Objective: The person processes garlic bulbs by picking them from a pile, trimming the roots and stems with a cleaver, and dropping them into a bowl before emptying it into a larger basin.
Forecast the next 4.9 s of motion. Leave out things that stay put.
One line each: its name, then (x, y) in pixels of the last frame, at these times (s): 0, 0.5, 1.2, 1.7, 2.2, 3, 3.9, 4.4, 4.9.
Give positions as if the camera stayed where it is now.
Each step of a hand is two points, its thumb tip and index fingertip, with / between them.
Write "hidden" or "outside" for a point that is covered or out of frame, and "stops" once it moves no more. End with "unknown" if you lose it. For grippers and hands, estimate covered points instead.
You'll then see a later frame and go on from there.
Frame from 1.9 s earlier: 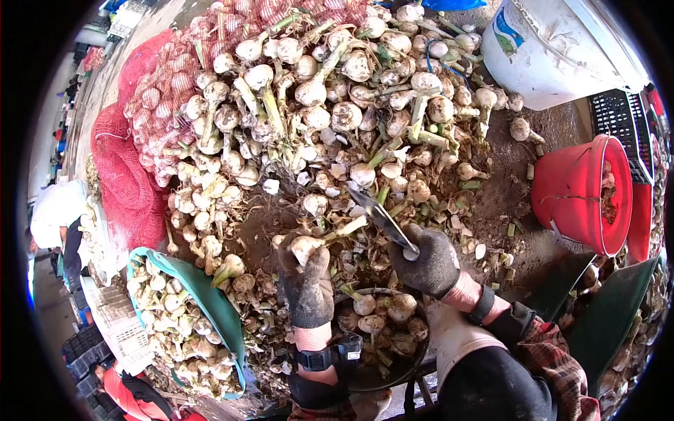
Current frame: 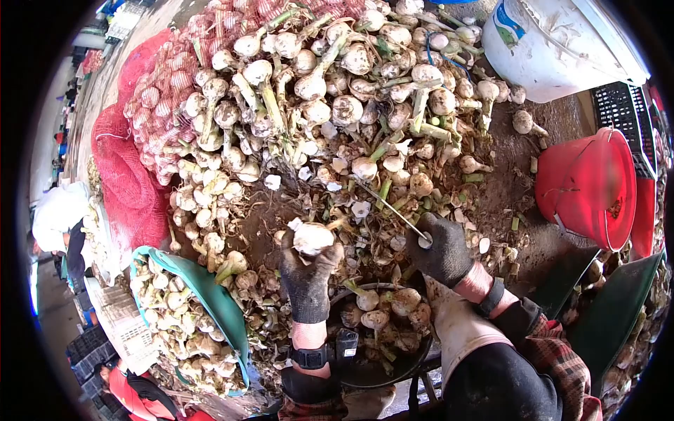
steel cleaver: (392, 208) (392, 220) (377, 233) (353, 256) (352, 287) (367, 233) (370, 255) (371, 261) (334, 273)
garlic bulb with pale stem: (312, 239) (342, 257) hidden hidden hidden hidden hidden hidden hidden
garlic bulb with thin stem: hidden (303, 239) (301, 242) (315, 251) (347, 258) (320, 251) hidden hidden hidden
garlic bulb with thick green stem: (235, 262) (235, 262) (235, 262) (235, 262) (235, 262) (235, 262) (227, 263) (272, 254) (342, 237)
left hand: (333, 243)/(309, 226) (349, 268)/(342, 244) (318, 241)/(296, 243) (324, 265)/(307, 238) (358, 292)/(353, 267) (347, 261)/(321, 239) (249, 272)/(230, 253) (266, 265)/(236, 248) (361, 265)/(328, 226)
right hand: (411, 236)/(419, 233) (401, 253)/(405, 249) (393, 260)/(396, 256) (383, 270)/(390, 252) (391, 279)/(392, 252) (390, 257)/(398, 247) (388, 277)/(393, 272) (389, 282)/(392, 277) (379, 278)/(389, 256)

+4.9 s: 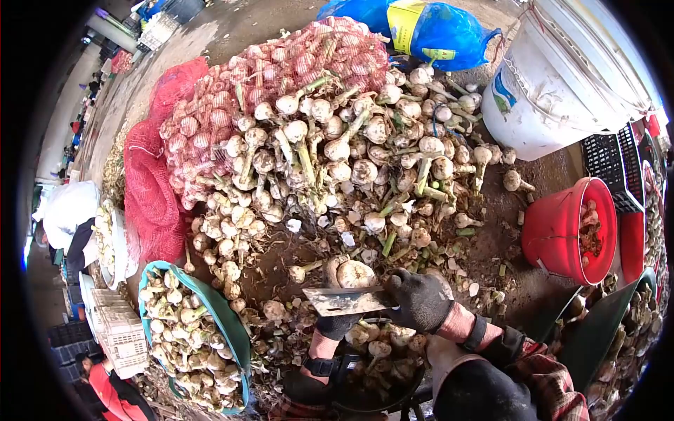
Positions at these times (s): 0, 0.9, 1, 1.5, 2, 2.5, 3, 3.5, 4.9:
steel cleaver: (350, 301) (367, 308) (372, 308) (384, 273) (384, 279) (375, 291) (351, 309) (368, 318) (377, 296)
garlic bulb with thick green stem: (355, 276) (364, 290) (366, 295) (332, 279) (380, 345) (381, 397) stops
muddy garlic bulb: (274, 310) (274, 310) (274, 310) (274, 310) (274, 310) (273, 307) (347, 285) (365, 295) hidden
left hand: (370, 298)/(344, 266) (381, 321)/(373, 296) (385, 323)/(371, 294) (341, 285)/(334, 270) (370, 366)/(381, 323) (286, 313)/(264, 299) (356, 312)/(351, 292) (373, 322)/(377, 311) (277, 328)/(259, 313)
right hand: (384, 307)/(393, 290) (400, 310)/(403, 291) (402, 304)/(406, 289) (392, 291)/(398, 284) (395, 301)/(400, 298) (392, 306)/(398, 303) (385, 314)/(387, 292) (393, 309)/(398, 290) (394, 309)/(397, 305)

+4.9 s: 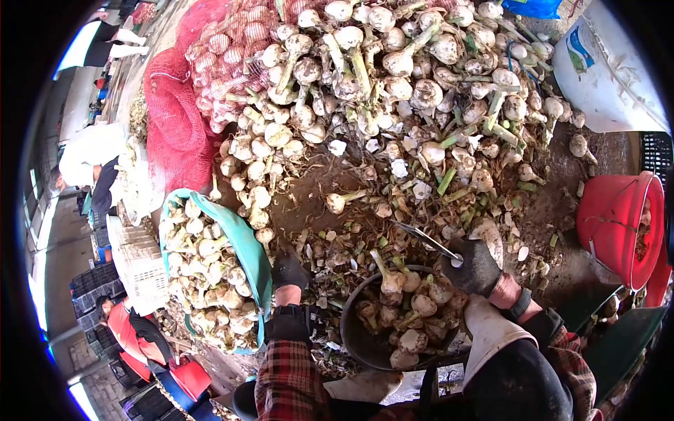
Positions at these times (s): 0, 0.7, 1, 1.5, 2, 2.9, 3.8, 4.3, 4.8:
steel cleaver: (428, 241) (428, 220) (454, 196) (461, 198) (408, 268) (498, 182) (468, 213) (434, 246) (473, 203)
white garlic bulb with green stem: (433, 154) (433, 154) (433, 154) (433, 154) (433, 154) (433, 154) (425, 181) (435, 216) (405, 200)
left hand: (305, 265)/(286, 246) (428, 239)/(426, 229) (429, 259)/(425, 236) (426, 241)/(405, 213) (417, 269)/(413, 246) (441, 243)/(430, 233) (435, 199)/(415, 171) (431, 252)/(433, 226) (428, 211)/(408, 188)
right hand: (445, 260)/(449, 256) (449, 245)/(453, 236) (450, 243)/(455, 233) (450, 248)/(462, 239) (447, 265)/(456, 248) (494, 207)/(502, 210) (482, 231)/(494, 222) (466, 242)/(480, 231) (480, 229)/(487, 225)

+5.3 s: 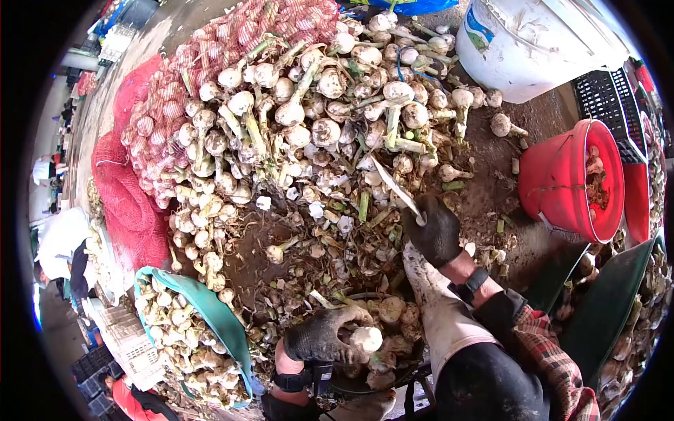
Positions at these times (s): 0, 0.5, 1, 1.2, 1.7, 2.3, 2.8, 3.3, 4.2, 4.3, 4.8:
steel cleaver: (397, 189) (368, 226) (359, 284) (366, 278) (377, 227) (355, 288) (361, 244) (375, 237) (392, 117) (401, 116) (359, 260)
brownish garlic bulb: (385, 218) (369, 241) (360, 254) (362, 259) (313, 252) (347, 276) (318, 269) (348, 254) hidden hidden hidden
large garlic bulb with long stem: (398, 93) (398, 93) (398, 93) (398, 93) (398, 93) (398, 93) (398, 93) (398, 93) (396, 93) (409, 113) (353, 227)
left hand: (367, 352)/(370, 315) (384, 253)/(369, 231) (368, 287)/(361, 265) (382, 286)/(375, 266) (325, 253)/(308, 236) (332, 296)/(338, 277) (320, 268)/(323, 256) (359, 260)/(344, 232) (375, 289)/(358, 266) (361, 245)/(350, 230) (349, 227)/(348, 215)
right hand: (408, 216)/(417, 207) (381, 262)/(392, 238) (392, 276)/(401, 259) (397, 272)/(400, 250) (391, 250)/(399, 247) (384, 282)/(383, 262) (378, 261)/(386, 251) (390, 252)/(394, 240) (389, 140)/(403, 138) (394, 162)/(404, 159) (381, 278)/(385, 262)

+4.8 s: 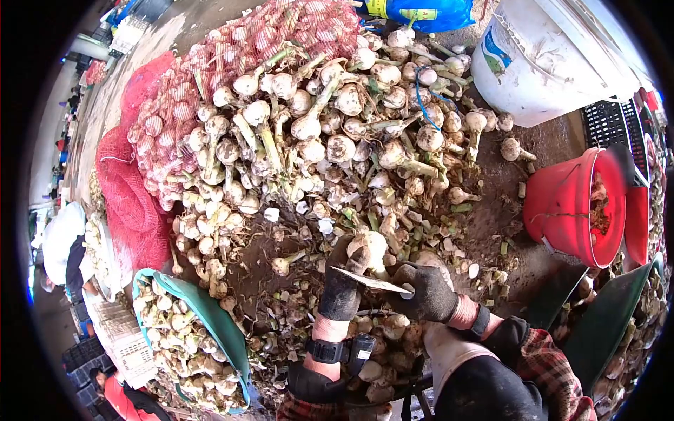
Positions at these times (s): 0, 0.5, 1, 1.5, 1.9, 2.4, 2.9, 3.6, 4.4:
steel cleaver: (371, 281) (356, 298) (393, 245) (393, 247) (405, 232) (401, 229) (384, 263) (624, 207) (383, 317)
round metal bowl: (379, 357) (379, 357) (379, 357) (379, 357) (379, 357) (379, 357) (379, 357) (379, 357) (363, 369)
large garlic bulb with long stem: (368, 249) (359, 267) (360, 292) (337, 274) (356, 339) (401, 319) hidden hidden hidden
small brownish garlic bulb: hidden (404, 228) (404, 228) (404, 228) (397, 238) (388, 250) (373, 269) hidden hidden
left hand: (363, 249)/(361, 235) (364, 303)/(358, 281) (384, 305)/(361, 272) (335, 281)/(332, 263) (365, 362)/(368, 324) (395, 262)/(377, 244) (388, 275)/(365, 249) (386, 283)/(380, 254) (347, 375)/(332, 356)
right hand: (391, 299)/(396, 284) (395, 295)/(404, 275) (417, 260)/(426, 252) (398, 272)/(402, 267) (420, 253)/(430, 243) (403, 264)/(410, 252) (400, 285)/(409, 272) (588, 220)/(598, 225) (411, 321)/(411, 304)

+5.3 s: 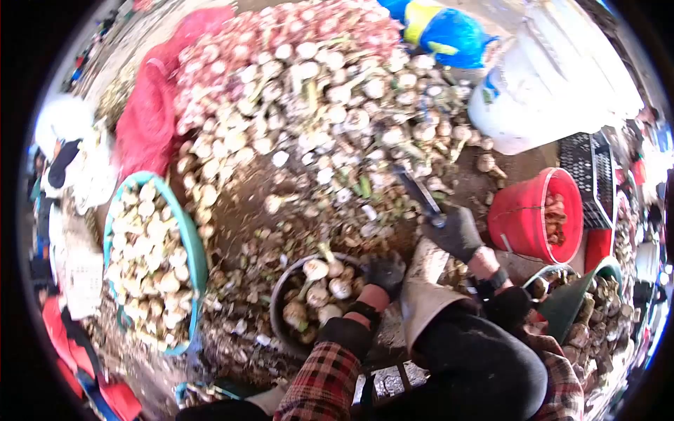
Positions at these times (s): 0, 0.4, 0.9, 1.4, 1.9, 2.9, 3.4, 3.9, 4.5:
steel cleaver: (417, 192) (425, 196) (437, 201) (462, 183) (341, 119) (337, 223) (93, 212) (143, 245) (85, 234)
round metal bowl: (321, 303) (321, 303) (321, 303) (321, 303) (329, 309) (310, 287) (61, 260) (115, 268) (97, 258)
left hand: (399, 274)/(397, 262) (382, 291)/(387, 271) (399, 293)/(396, 287) (404, 272)/(405, 262) (304, 337)/(284, 311) (254, 319)/(236, 300) (55, 302)/(45, 290) (126, 306)/(123, 300) (112, 324)/(102, 322)
right hand: (424, 224)/(433, 219) (430, 225)/(438, 221) (433, 230)/(439, 227) (451, 221)/(455, 219) (409, 204)/(429, 160) (339, 262)/(351, 260) (104, 254)/(111, 243) (152, 282)/(159, 280) (87, 258)/(89, 248)

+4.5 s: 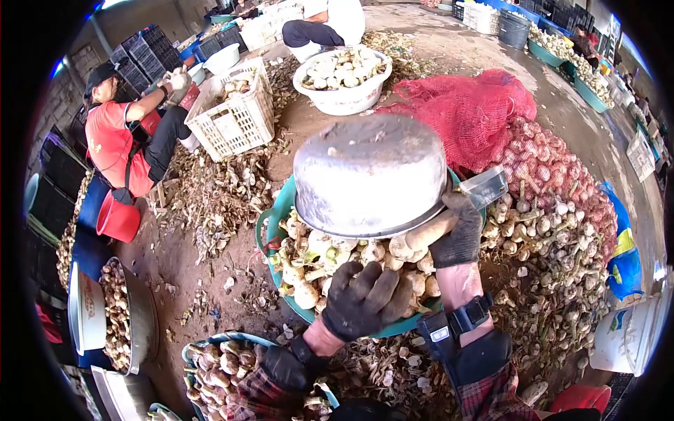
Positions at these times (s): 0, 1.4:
steel cleaver: (482, 189) (623, 322)
round metal bowl: (371, 176) (559, 302)
left hand: (393, 285)/(402, 279) (475, 237)/(479, 206)
right hand: (448, 200)/(439, 188) (605, 331)/(606, 315)

